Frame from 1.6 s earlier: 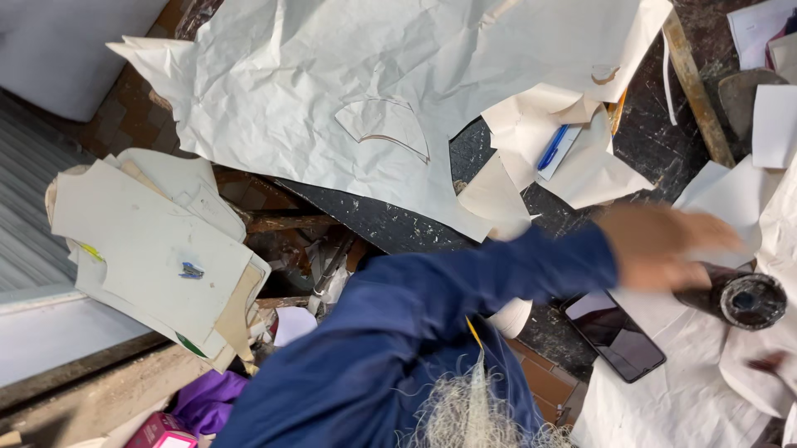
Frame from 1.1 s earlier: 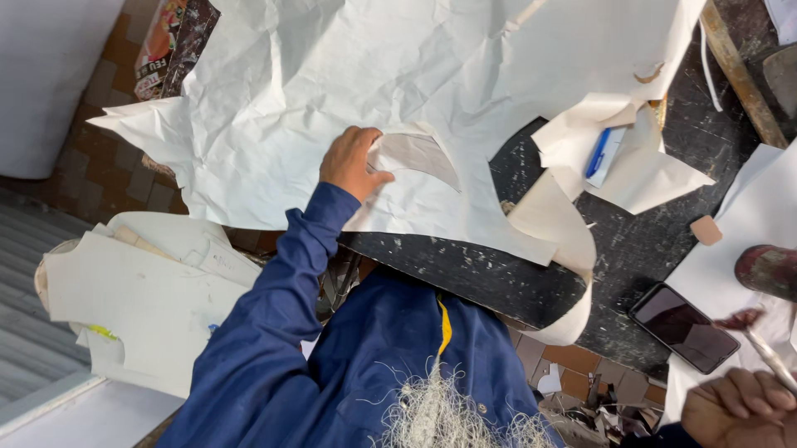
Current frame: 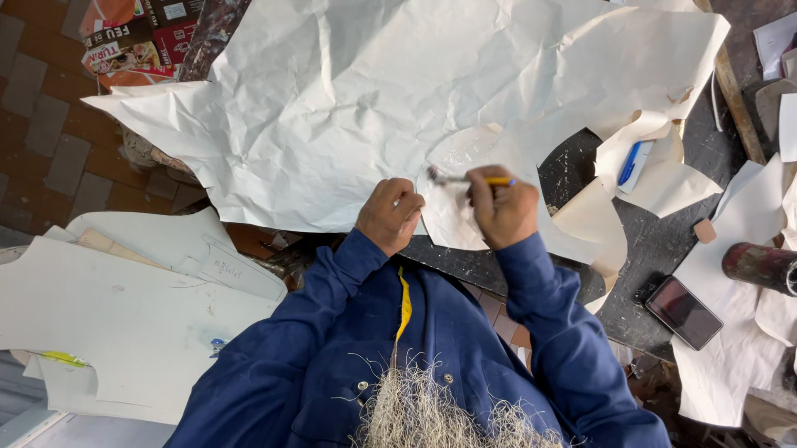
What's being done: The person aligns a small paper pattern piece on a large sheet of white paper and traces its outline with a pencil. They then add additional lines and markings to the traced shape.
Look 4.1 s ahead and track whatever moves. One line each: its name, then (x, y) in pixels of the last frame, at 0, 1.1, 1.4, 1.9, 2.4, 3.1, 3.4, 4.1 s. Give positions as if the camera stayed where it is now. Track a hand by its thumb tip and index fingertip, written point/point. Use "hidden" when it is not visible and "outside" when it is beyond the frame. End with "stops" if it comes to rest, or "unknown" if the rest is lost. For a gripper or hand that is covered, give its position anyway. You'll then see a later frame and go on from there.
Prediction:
small curved paper pattern piece: (456, 168) (305, 133) (308, 128) (309, 134) (309, 134) (333, 140) (351, 133) (562, 251)
glue brush with yellow handle: (473, 179) (474, 188) (520, 224) (485, 253) (496, 152) (543, 252) outside hidden
left hand: (416, 214)/(421, 203) (269, 145)/(265, 147) (273, 146)/(270, 145) (276, 153)/(270, 151) (279, 153)/(272, 153) (308, 151)/(298, 147) (333, 137)/(329, 137) (564, 238)/(566, 223)
right hand: (481, 175)/(478, 176) (472, 177)/(472, 175) (511, 211)/(509, 223) (496, 253)/(491, 241) (484, 158)/(482, 148) (521, 258)/(522, 250) outside (597, 260)/(628, 211)

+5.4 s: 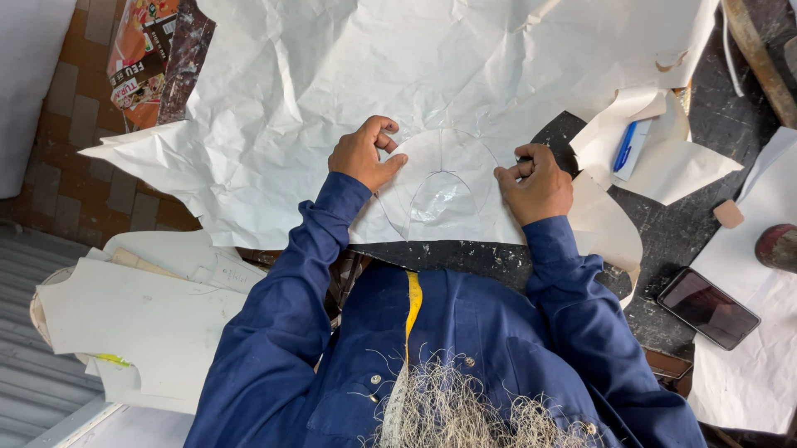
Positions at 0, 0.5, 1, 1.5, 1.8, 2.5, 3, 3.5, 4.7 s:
left hand: (406, 157)/(392, 131) (403, 153)/(388, 130) (403, 152)/(386, 127) (475, 190)/(454, 132) (492, 197)/(451, 132) (474, 208)/(436, 142) (471, 203)/(439, 156) (472, 206)/(463, 151) (442, 231)/(423, 168)
right hand: (496, 170)/(519, 150) (496, 165)/(521, 148) (494, 165)/(521, 147) (463, 179)/(471, 138) (450, 194)/(467, 138) (434, 199)/(450, 138) (448, 238)/(489, 179) (487, 279)/(500, 238) (432, 212)/(460, 155)

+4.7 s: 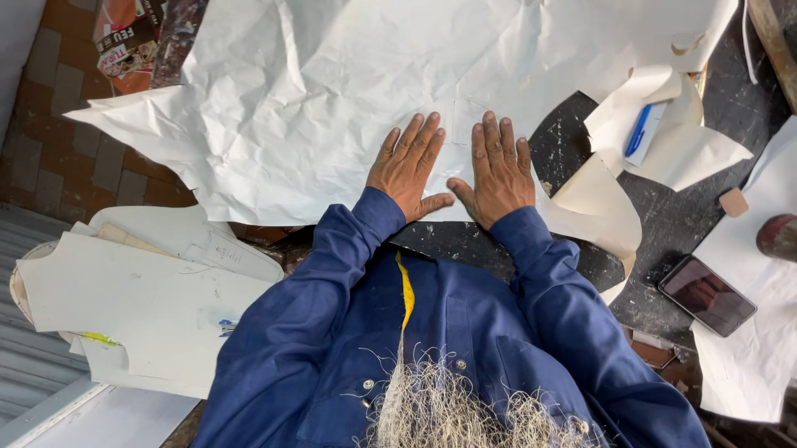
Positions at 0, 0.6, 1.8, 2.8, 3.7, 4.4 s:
left hand: (455, 199)/(438, 130) (474, 169)/(481, 119) (430, 155)/(449, 115) (429, 159)/(447, 113) (470, 191)/(480, 128) (495, 201)/(505, 148)
right hand: (446, 176)/(480, 115) (448, 228)/(482, 167) (425, 240)/(426, 194) (447, 190)/(495, 130) (490, 259)/(515, 217) (735, 293)/(739, 278)

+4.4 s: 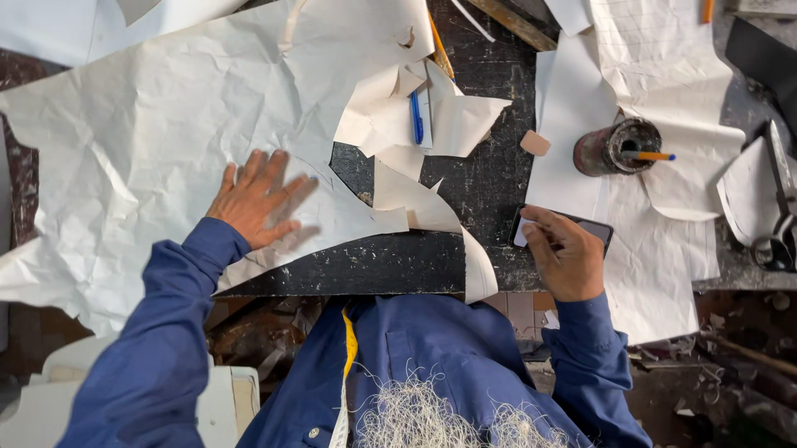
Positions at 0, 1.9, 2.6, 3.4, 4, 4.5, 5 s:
taped pair of yellow pens: hidden hidden (281, 248) (272, 251) (277, 259) (278, 265) (303, 244)
left hand: (303, 223)/(302, 174) (220, 196)/(224, 179) (248, 214)/(246, 177) (247, 219)/(245, 178) (244, 232)/(246, 179) stops

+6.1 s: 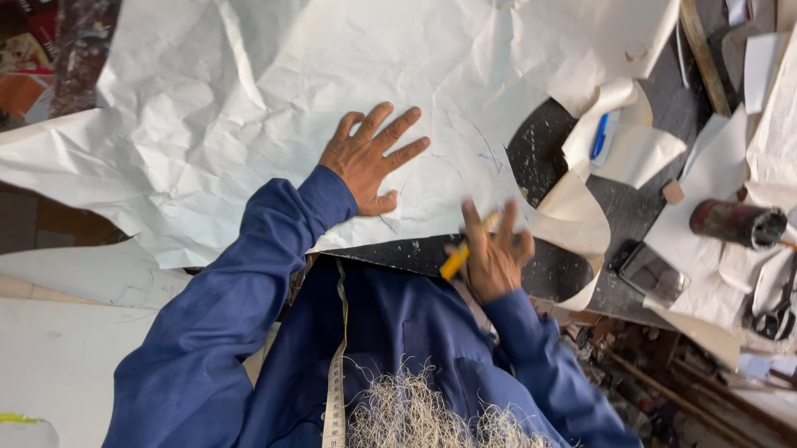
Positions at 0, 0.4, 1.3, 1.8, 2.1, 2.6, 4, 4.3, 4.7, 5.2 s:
small curved paper pattern piece: (437, 132) (437, 132) (437, 132) (437, 132) (437, 132) (437, 132) (419, 127) stops
taped pair of yellow pens: (467, 249) (525, 249) (659, 180) (645, 270) (630, 302) (642, 280) (547, 221) stops
left hand: (391, 192)/(426, 135) (392, 227)/(428, 137) (380, 233)/(333, 208) (411, 251)/(398, 223) (439, 250)/(437, 225) (446, 265)/(448, 244) (388, 168)/(366, 162) (393, 166)/(385, 164) (392, 166)/(382, 165) (385, 166)/(375, 170)
right hand: (450, 245)/(469, 203) (553, 252)/(505, 222) (644, 177)/(628, 163) (613, 271)/(608, 254) (612, 301)/(610, 280) (600, 282)/(613, 259) (529, 237)/(528, 209) stops

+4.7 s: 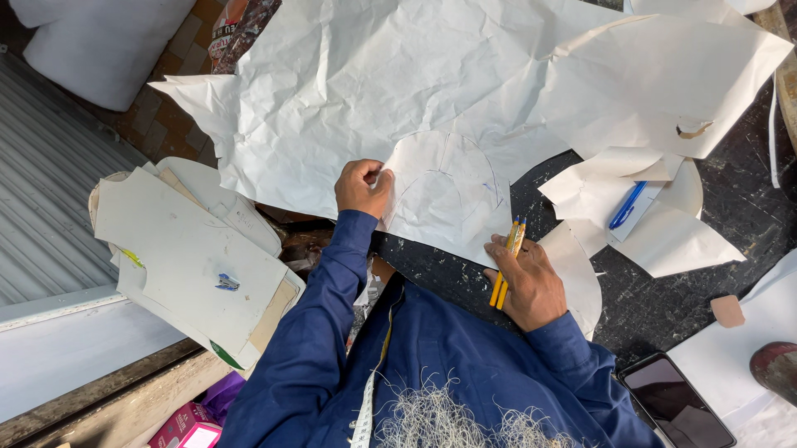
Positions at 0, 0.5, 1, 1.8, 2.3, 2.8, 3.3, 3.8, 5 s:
taped pair of yellow pens: (508, 266) (506, 266) (504, 264) (467, 272) (401, 342) (474, 367) (479, 213) (479, 198) (479, 198)
left hand: (391, 172)/(384, 169) (383, 169)/(374, 170) (398, 184)/(386, 149) (293, 298)/(286, 284) (272, 294)/(275, 283) (305, 161)/(298, 144) (320, 149)/(309, 125) stops
right hand: (486, 275)/(488, 244) (484, 276)/(488, 245) (483, 275)/(486, 247) (448, 284)/(442, 258) (388, 356)/(409, 296) (457, 339)/(467, 329) (458, 193)/(470, 186) (460, 179)/(470, 172) (465, 176)/(475, 166)

